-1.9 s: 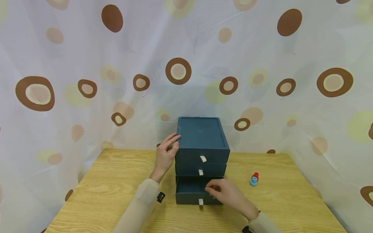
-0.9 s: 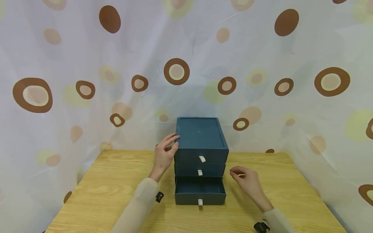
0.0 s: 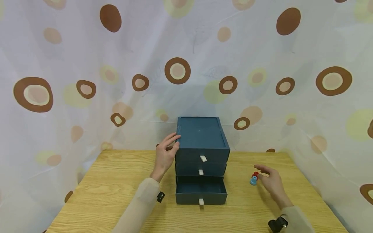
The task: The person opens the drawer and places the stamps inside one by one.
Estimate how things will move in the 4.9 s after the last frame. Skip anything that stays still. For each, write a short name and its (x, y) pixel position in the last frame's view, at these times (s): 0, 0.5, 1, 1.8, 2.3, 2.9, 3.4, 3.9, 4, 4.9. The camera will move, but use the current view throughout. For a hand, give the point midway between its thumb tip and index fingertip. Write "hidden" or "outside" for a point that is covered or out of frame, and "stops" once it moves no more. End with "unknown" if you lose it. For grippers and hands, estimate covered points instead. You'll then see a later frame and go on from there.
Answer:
blue stamp: (254, 181) (254, 181) (253, 181) (250, 182) (245, 177) (231, 175) (227, 177) (219, 181) (218, 181) (210, 182)
right hand: (257, 168) (255, 172) (253, 174) (250, 178) (245, 171) (232, 170) (228, 172) (220, 176) (219, 176) (212, 177)

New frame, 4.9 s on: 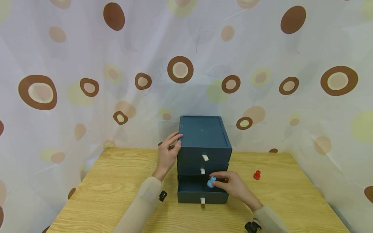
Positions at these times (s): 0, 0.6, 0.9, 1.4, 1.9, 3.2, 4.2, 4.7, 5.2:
blue stamp: (212, 182) (204, 183) (202, 184) (200, 185) (198, 186) (194, 187) stops
right hand: (214, 177) (206, 179) (205, 178) (202, 181) (200, 181) (198, 181) (206, 179) (215, 174) (228, 171)

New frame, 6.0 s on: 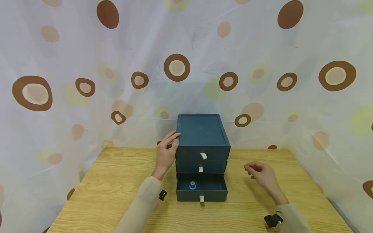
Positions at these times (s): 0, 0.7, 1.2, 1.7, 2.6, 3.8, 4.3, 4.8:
red stamp: (256, 172) (256, 172) (256, 172) (255, 172) (253, 175) (236, 168) (231, 170) (224, 173)
right hand: (246, 164) (263, 159) (263, 162) (257, 166) (254, 171) (238, 162) (233, 165) (226, 168)

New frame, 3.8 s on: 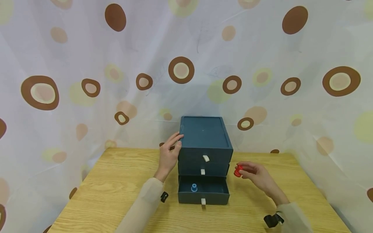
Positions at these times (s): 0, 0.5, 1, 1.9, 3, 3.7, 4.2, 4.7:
red stamp: (238, 171) (234, 173) (226, 176) (213, 182) (207, 187) stops
right hand: (240, 166) (235, 168) (228, 171) (215, 178) (209, 183) (210, 181) (212, 181) (211, 190)

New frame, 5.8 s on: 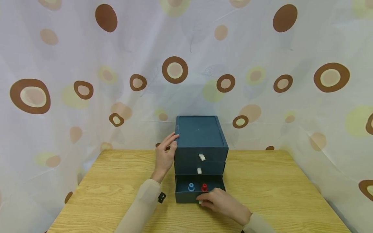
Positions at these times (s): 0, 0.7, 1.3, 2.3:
dark blue drawer with white pull tab: (200, 194) (199, 189) (199, 184) (199, 180)
right hand: (203, 199) (201, 193) (200, 188) (199, 182)

